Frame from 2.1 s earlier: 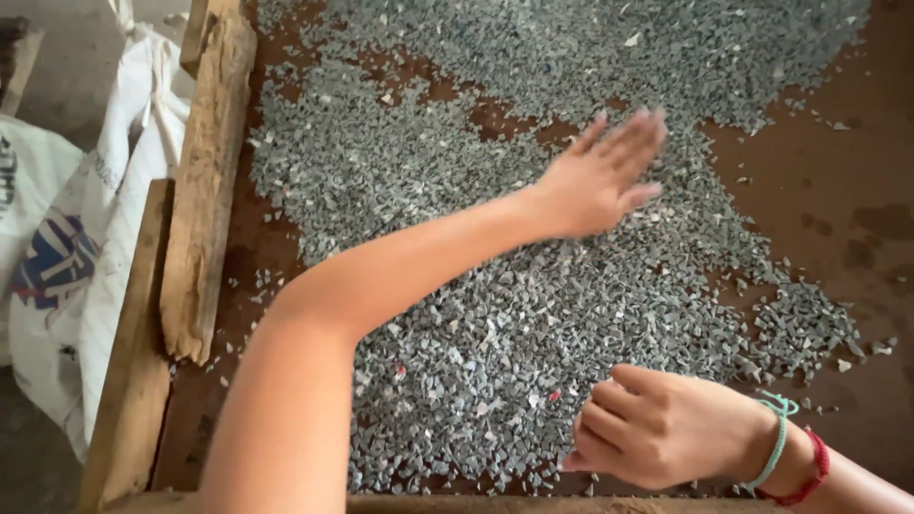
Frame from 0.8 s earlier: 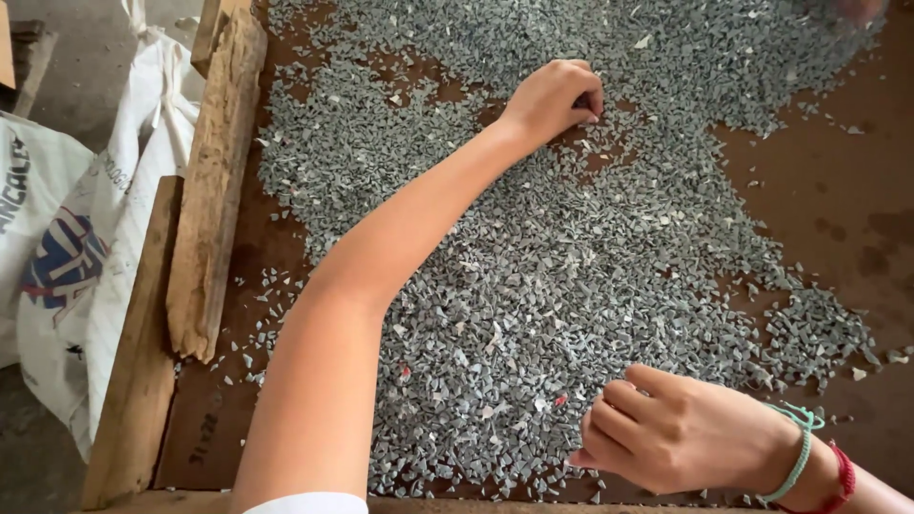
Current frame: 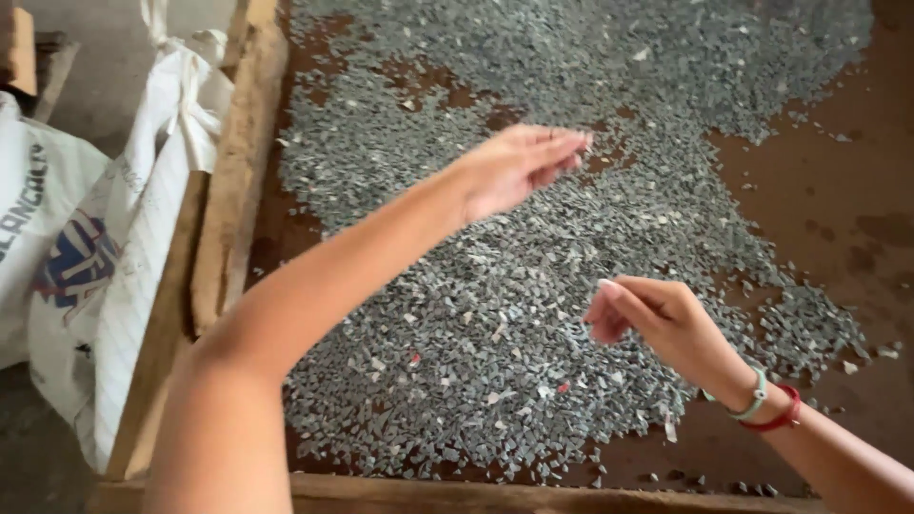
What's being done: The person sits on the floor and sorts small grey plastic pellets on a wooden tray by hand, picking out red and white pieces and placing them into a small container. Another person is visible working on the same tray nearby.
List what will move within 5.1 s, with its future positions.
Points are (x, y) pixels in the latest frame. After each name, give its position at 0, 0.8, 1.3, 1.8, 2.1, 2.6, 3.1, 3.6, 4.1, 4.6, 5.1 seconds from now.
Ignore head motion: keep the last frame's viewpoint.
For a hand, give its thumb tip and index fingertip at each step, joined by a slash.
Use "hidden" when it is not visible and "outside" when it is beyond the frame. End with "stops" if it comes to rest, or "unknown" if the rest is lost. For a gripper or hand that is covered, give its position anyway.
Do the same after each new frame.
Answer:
pile of grey plastic pellets: (536, 286) (536, 286) (536, 286) (536, 286) (536, 286) (508, 252) (508, 249) (487, 243) stops
left hand: (576, 149)/(586, 148) (448, 279)/(473, 245) (466, 318)/(488, 273) (435, 360)/(459, 320) (432, 360)/(448, 365) (450, 362)/(484, 356) (450, 377)/(453, 380) (425, 334)/(463, 329) (405, 320)/(452, 319) (394, 312)/(439, 314) (383, 303)/(430, 307)
right hand: (606, 296)/(589, 326) (598, 298)/(586, 336) (588, 317)/(577, 356) (589, 300)/(579, 330) (542, 172)/(520, 136) (538, 202)/(494, 148) (486, 180)/(458, 124) (520, 136)/(510, 127) (500, 110)/(507, 106) (505, 105)/(513, 108) (502, 125)/(498, 124)

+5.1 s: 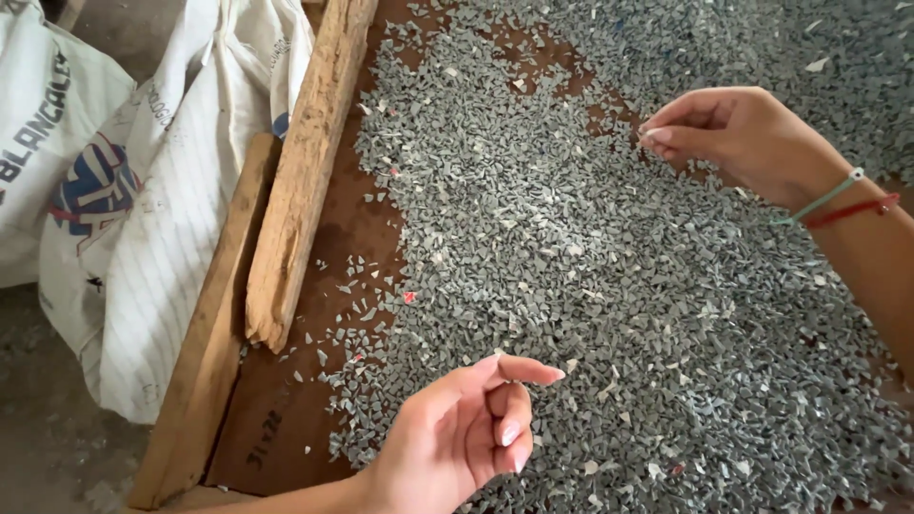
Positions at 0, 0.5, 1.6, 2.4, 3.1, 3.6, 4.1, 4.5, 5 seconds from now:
left hand: (494, 361)/(554, 377) (500, 362)/(557, 378) (494, 360)/(552, 374) (491, 361)/(551, 376) (544, 434)/(563, 445) (535, 417)/(559, 440) (531, 390)/(584, 443) stops
right hand: (658, 142)/(648, 138) (660, 164)/(650, 160) (628, 167)/(626, 162) (630, 167)/(636, 151) (516, 500)/(499, 464) outside/(512, 508) (604, 153)/(594, 80) (610, 204)/(573, 129) (591, 151)/(585, 76)

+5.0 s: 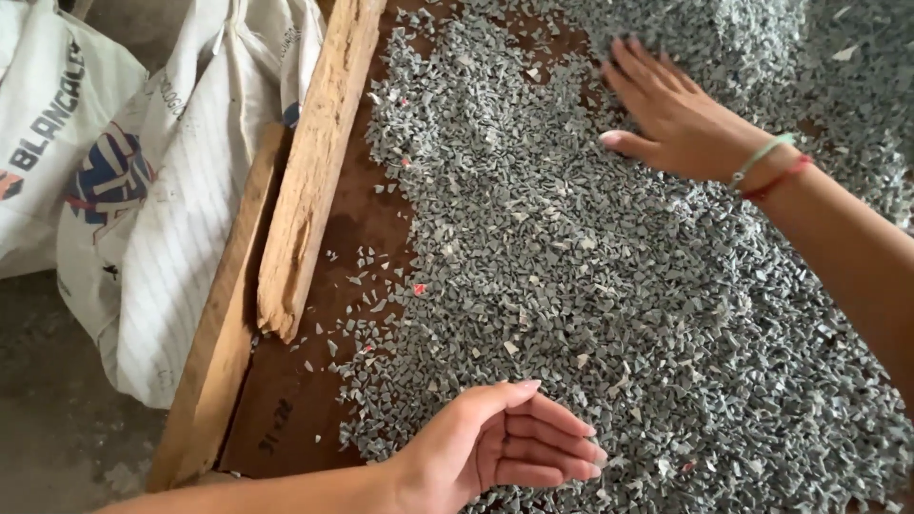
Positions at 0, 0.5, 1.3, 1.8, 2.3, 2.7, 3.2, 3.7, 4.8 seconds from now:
left hand: (535, 381)/(587, 432) (529, 372)/(583, 419) (524, 367)/(579, 412) (532, 365)/(582, 411) (536, 369)/(581, 416) (532, 365)/(578, 411) (529, 368)/(570, 406) (523, 373)/(572, 417) (528, 379)/(578, 427)
right hand: (604, 141)/(599, 64) (647, 210)/(606, 138) (664, 204)/(651, 109) (646, 201)/(609, 116) (610, 199)/(585, 104) (652, 176)/(615, 105) (668, 195)/(621, 155) (715, 235)/(696, 216) (665, 67)/(673, 52)

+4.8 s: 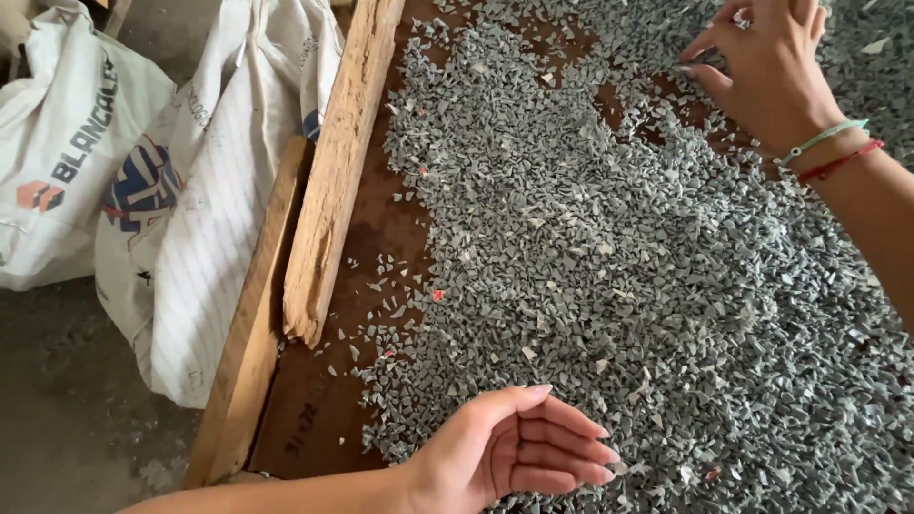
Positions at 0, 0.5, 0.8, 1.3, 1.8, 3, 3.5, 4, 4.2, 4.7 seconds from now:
left hand: (549, 386)/(601, 434) (546, 386)/(599, 431) (545, 385)/(598, 431) (546, 384)/(599, 431) (572, 412)/(617, 488) (580, 433)/(624, 511) (568, 428)/(612, 483) (561, 409)/(608, 469) stops
right hand: (685, 67)/(692, 53) (673, 71)/(686, 58) (674, 63)/(686, 53) (691, 88)/(690, 99) (561, 440)/(558, 421) (715, 320)/(696, 319) (577, 115)/(580, 40) (615, 90)/(602, 41) (629, 32)/(633, 19) (619, 39)/(627, 24)

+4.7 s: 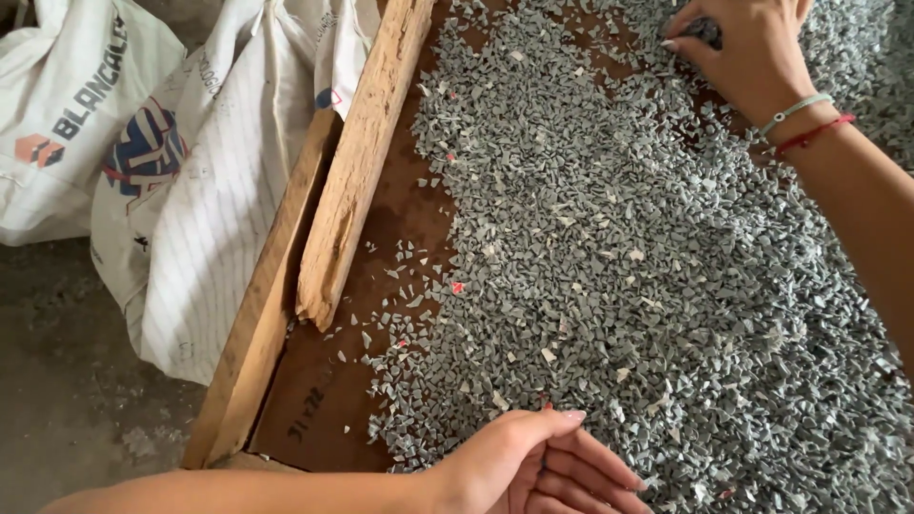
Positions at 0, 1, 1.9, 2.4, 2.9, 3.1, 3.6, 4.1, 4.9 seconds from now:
small blue plastic piece: (667, 39) (515, 353) (533, 416) (531, 414) (535, 416) (535, 413) (533, 412) (532, 412) (540, 432)
left hand: (583, 412)/(633, 483) (540, 306)/(593, 323) (551, 357)/(616, 395) (551, 357)/(612, 393) (557, 358)/(620, 395) (555, 355)/(620, 392) (553, 354)/(618, 390) (553, 354)/(620, 390) (565, 390)/(596, 418)
right hand: (669, 41)/(679, 26) (575, 342)/(555, 308) (623, 102)/(637, 17) (643, 189)/(613, 105) (616, 144)/(607, 63) (641, 141)/(629, 66) (653, 30)/(652, 25) (645, 28)/(649, 28) (563, 441)/(575, 426)

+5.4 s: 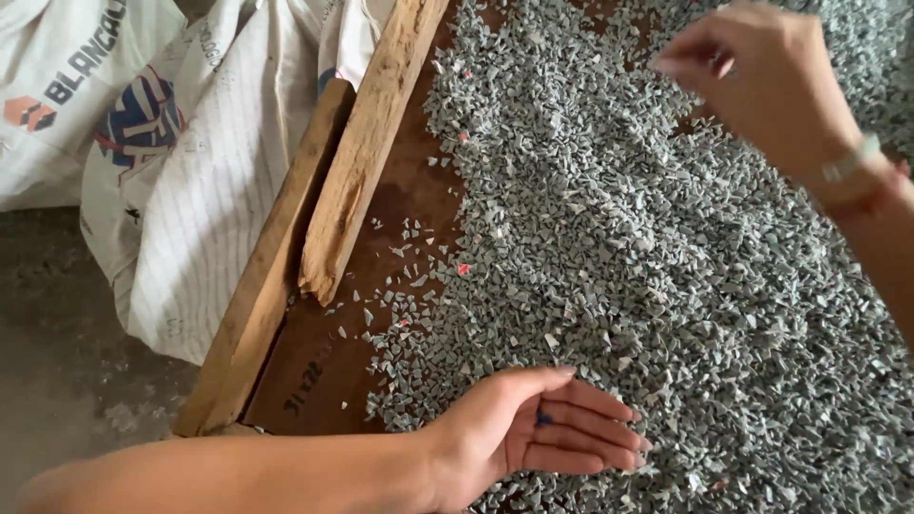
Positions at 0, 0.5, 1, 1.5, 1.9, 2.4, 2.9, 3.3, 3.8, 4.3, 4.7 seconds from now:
left hand: (569, 362)/(632, 415) (570, 359)/(634, 413) (569, 356)/(633, 410) (571, 355)/(631, 408) (570, 355)/(631, 409) (570, 355)/(630, 408) (564, 351)/(624, 399) (574, 379)/(592, 405) (573, 384)/(582, 410) (574, 385)/(577, 408) (576, 374)/(633, 431)
right hand: (666, 65)/(669, 61) (679, 55)/(683, 51) (672, 63)/(675, 57) (655, 59)/(662, 51) (662, 55)/(663, 53) (655, 54)/(664, 52) (631, 245)/(620, 252) (558, 509)/(555, 446) (555, 497)/(557, 454) (561, 511)/(537, 448) (658, 102)/(659, 53)

